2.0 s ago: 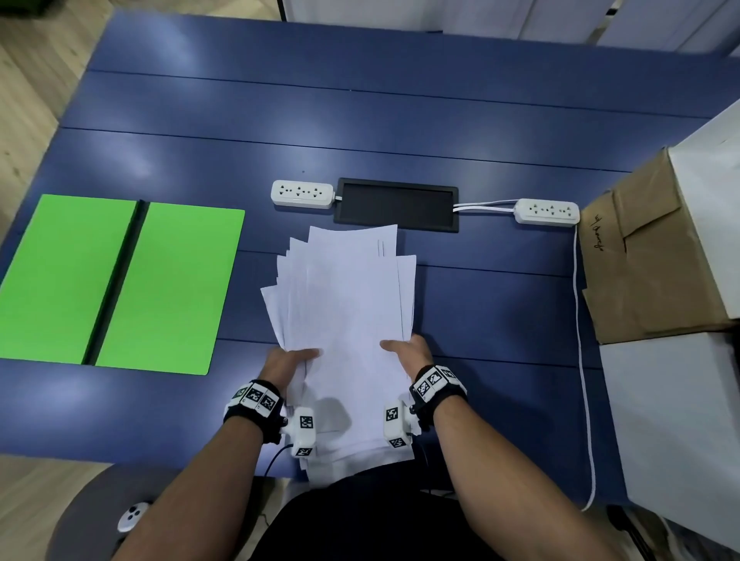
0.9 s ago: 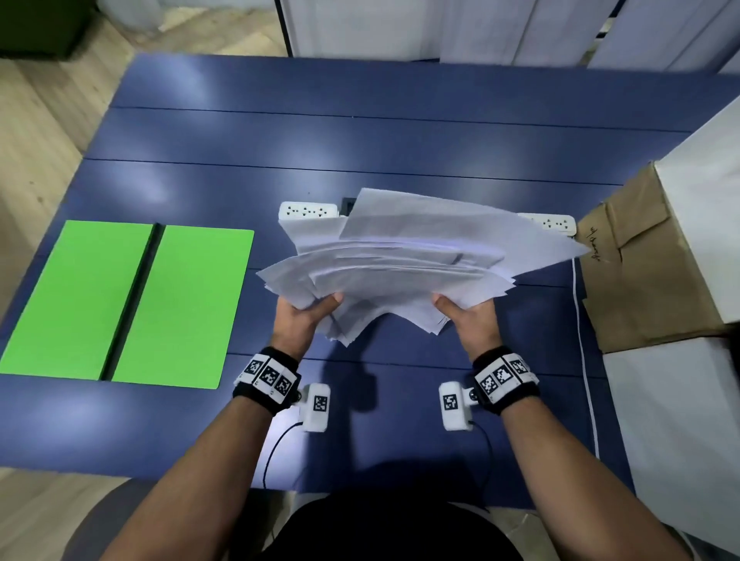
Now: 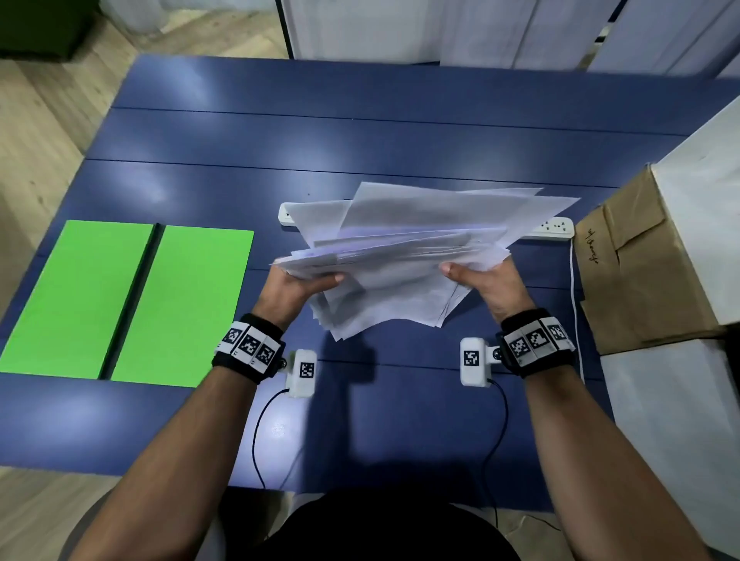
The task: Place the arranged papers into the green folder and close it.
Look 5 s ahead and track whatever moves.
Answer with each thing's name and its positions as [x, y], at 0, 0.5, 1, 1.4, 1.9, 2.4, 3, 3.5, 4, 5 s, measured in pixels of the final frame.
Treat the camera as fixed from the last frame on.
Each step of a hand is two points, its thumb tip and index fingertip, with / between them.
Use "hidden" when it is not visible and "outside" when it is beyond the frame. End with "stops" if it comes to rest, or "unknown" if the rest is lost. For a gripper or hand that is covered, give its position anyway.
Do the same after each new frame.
stack of white papers: [395, 257] [389, 249] [388, 254] [389, 257] [387, 262] [382, 266] [379, 256] [382, 255] [384, 264] [380, 252]
left hand: [341, 280]/[339, 256] [337, 290]/[333, 260] [339, 297]/[334, 269] [341, 297]/[340, 272] [347, 305]/[344, 280] [339, 295]/[340, 277] [343, 303]/[338, 275] [337, 295]/[340, 276] [339, 298]/[338, 272] [335, 281]/[336, 262]
right hand: [442, 268]/[446, 253] [443, 254]/[443, 251] [466, 237]/[473, 233] [455, 245]/[471, 230] [430, 245]/[464, 227] [425, 296]/[459, 250] [423, 290]/[436, 273] [475, 249]/[469, 281] [478, 246]/[468, 277] [435, 273]/[445, 251]

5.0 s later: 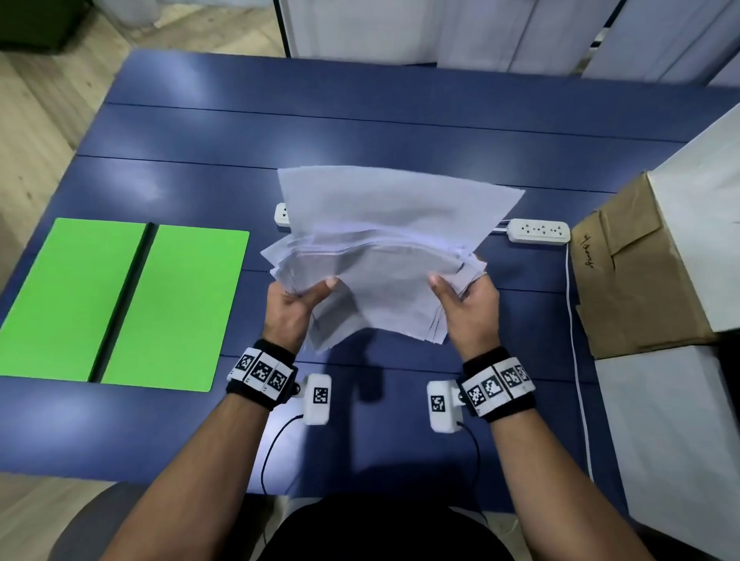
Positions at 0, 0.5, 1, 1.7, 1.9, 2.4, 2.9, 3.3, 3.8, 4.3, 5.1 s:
stack of white papers: [379, 257] [378, 264] [369, 274] [368, 283] [366, 283] [363, 285] [367, 290] [375, 298] [370, 301] stops
left hand: [333, 285]/[334, 266] [340, 302]/[333, 275] [338, 309]/[333, 282] [333, 309]/[332, 281] [332, 309]/[326, 279] [335, 311]/[331, 282] [324, 299]/[320, 273] [332, 312]/[331, 285] [309, 261]/[317, 275] [310, 248]/[309, 261] [307, 255]/[304, 265]
right hand: [434, 278]/[445, 256] [453, 254]/[450, 258] [450, 245]/[439, 269] [445, 222]/[442, 247] [433, 232]/[440, 233] [422, 237]/[441, 231] [422, 272]/[463, 228] [407, 312]/[447, 256] [414, 306]/[434, 262] [410, 310]/[418, 279] [414, 308]/[418, 283]

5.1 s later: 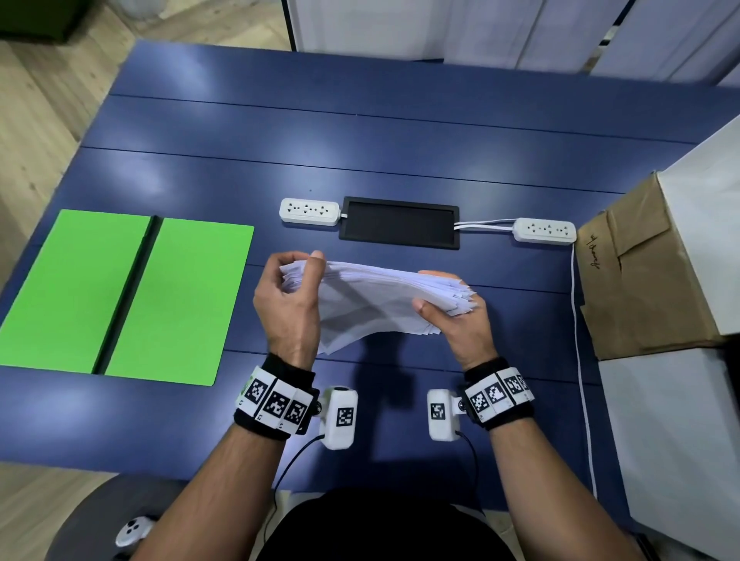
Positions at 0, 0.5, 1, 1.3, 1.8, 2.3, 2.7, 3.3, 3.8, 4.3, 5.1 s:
stack of white papers: [375, 301] [375, 299] [373, 299] [374, 296] [376, 297] [382, 302] [378, 301] [378, 301] [384, 281] [385, 289] [394, 286]
left hand: [315, 251]/[312, 261] [324, 254]/[309, 262] [294, 265]/[303, 252] [310, 264]/[312, 265] [311, 270]/[305, 252] [314, 281]/[323, 266] [321, 277]/[291, 237] [347, 305]/[343, 285] [347, 292]/[359, 280] [356, 264]/[353, 233] [324, 281]/[321, 278]
right hand: [420, 306]/[425, 281] [417, 305]/[423, 280] [420, 299]/[424, 287] [421, 296]/[424, 284] [424, 298]/[426, 291] [430, 295]/[430, 286] [422, 302]/[425, 288] [414, 307]/[420, 292] [415, 303]/[412, 302] [417, 303]/[417, 301] [462, 294]/[463, 276]

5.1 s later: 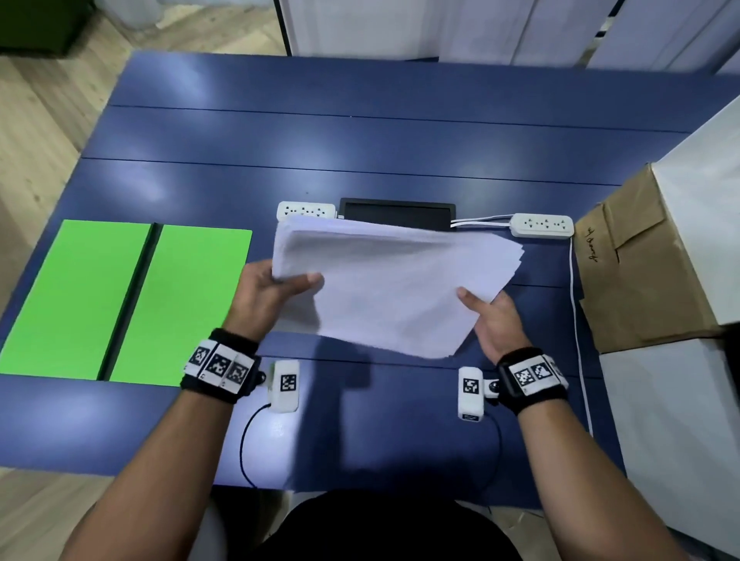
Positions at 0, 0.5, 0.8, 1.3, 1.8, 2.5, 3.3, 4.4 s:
stack of white papers: [388, 286] [380, 288] [379, 296] [379, 309] [383, 316] [389, 313] [382, 303] [385, 310]
left hand: [319, 282]/[315, 280] [332, 322]/[324, 306] [324, 320]/[317, 303] [310, 318]/[311, 307] [331, 343]/[328, 321] [323, 337]/[317, 325] [312, 320]/[301, 315] [307, 300]/[307, 306]
right hand: [457, 292]/[458, 274] [435, 316]/[438, 303] [439, 315]/[443, 297] [447, 324]/[446, 309] [439, 345]/[442, 324] [447, 337]/[449, 315] [450, 313]/[458, 305] [467, 292]/[464, 306]

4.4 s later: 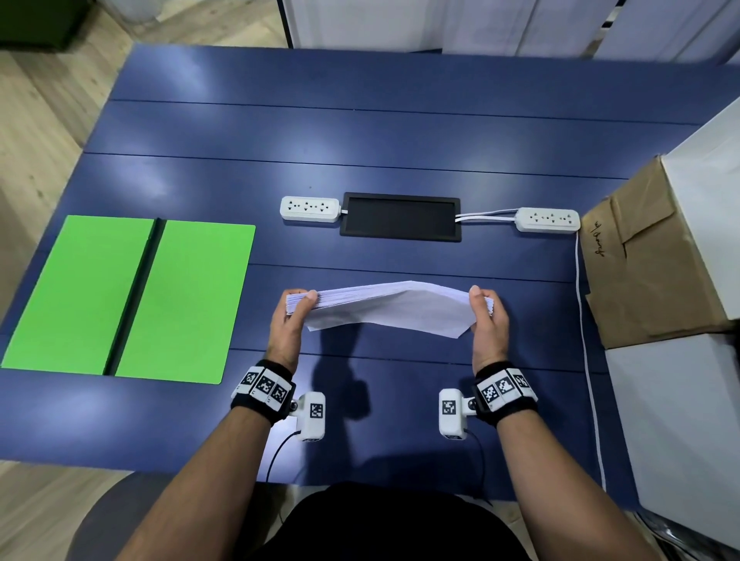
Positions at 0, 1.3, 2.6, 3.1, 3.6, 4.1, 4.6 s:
stack of white papers: [390, 305] [389, 303] [390, 301] [395, 304] [418, 283] [395, 293] [394, 295]
left hand: [312, 295]/[312, 301] [312, 290]/[311, 294] [335, 294]/[279, 263] [391, 282]/[406, 277] [371, 283]/[368, 272] [366, 306]/[354, 286] [341, 275]/[354, 280]
right hand: [473, 287]/[470, 301] [479, 291]/[463, 296] [451, 316]/[455, 304] [451, 317]/[455, 306] [455, 301]/[463, 277] [429, 300]/[441, 285] [447, 283]/[451, 267]

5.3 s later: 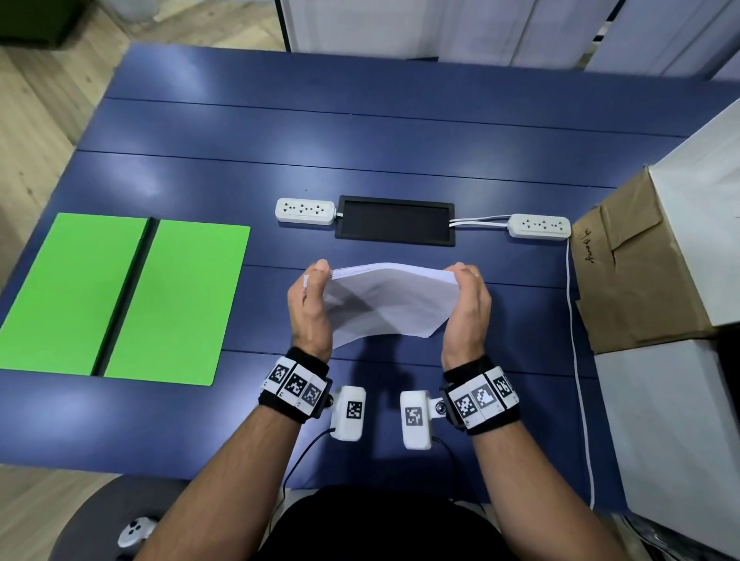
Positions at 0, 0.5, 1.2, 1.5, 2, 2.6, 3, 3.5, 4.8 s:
stack of white papers: [385, 300] [389, 291] [386, 294] [386, 294] [381, 300] [386, 282] [388, 286] [366, 333] [425, 369]
green folder with black spine: [126, 296] [126, 296] [126, 296] [126, 296] [126, 296] [126, 296] [126, 296] [126, 296] [292, 346]
left hand: [323, 261]/[332, 294] [366, 290]/[343, 280] [356, 323]/[351, 304] [355, 329]/[353, 306] [354, 298]/[356, 286] [353, 291]/[355, 281] [356, 302]/[355, 300] [338, 326]/[342, 321] [270, 376]/[254, 342]
right hand: [459, 266]/[448, 284] [422, 276]/[443, 265] [415, 306]/[418, 292] [415, 318]/[415, 302] [418, 300]/[422, 293] [417, 294]/[422, 282] [416, 295]/[421, 285] [391, 340]/[396, 321] [445, 370]/[451, 351]

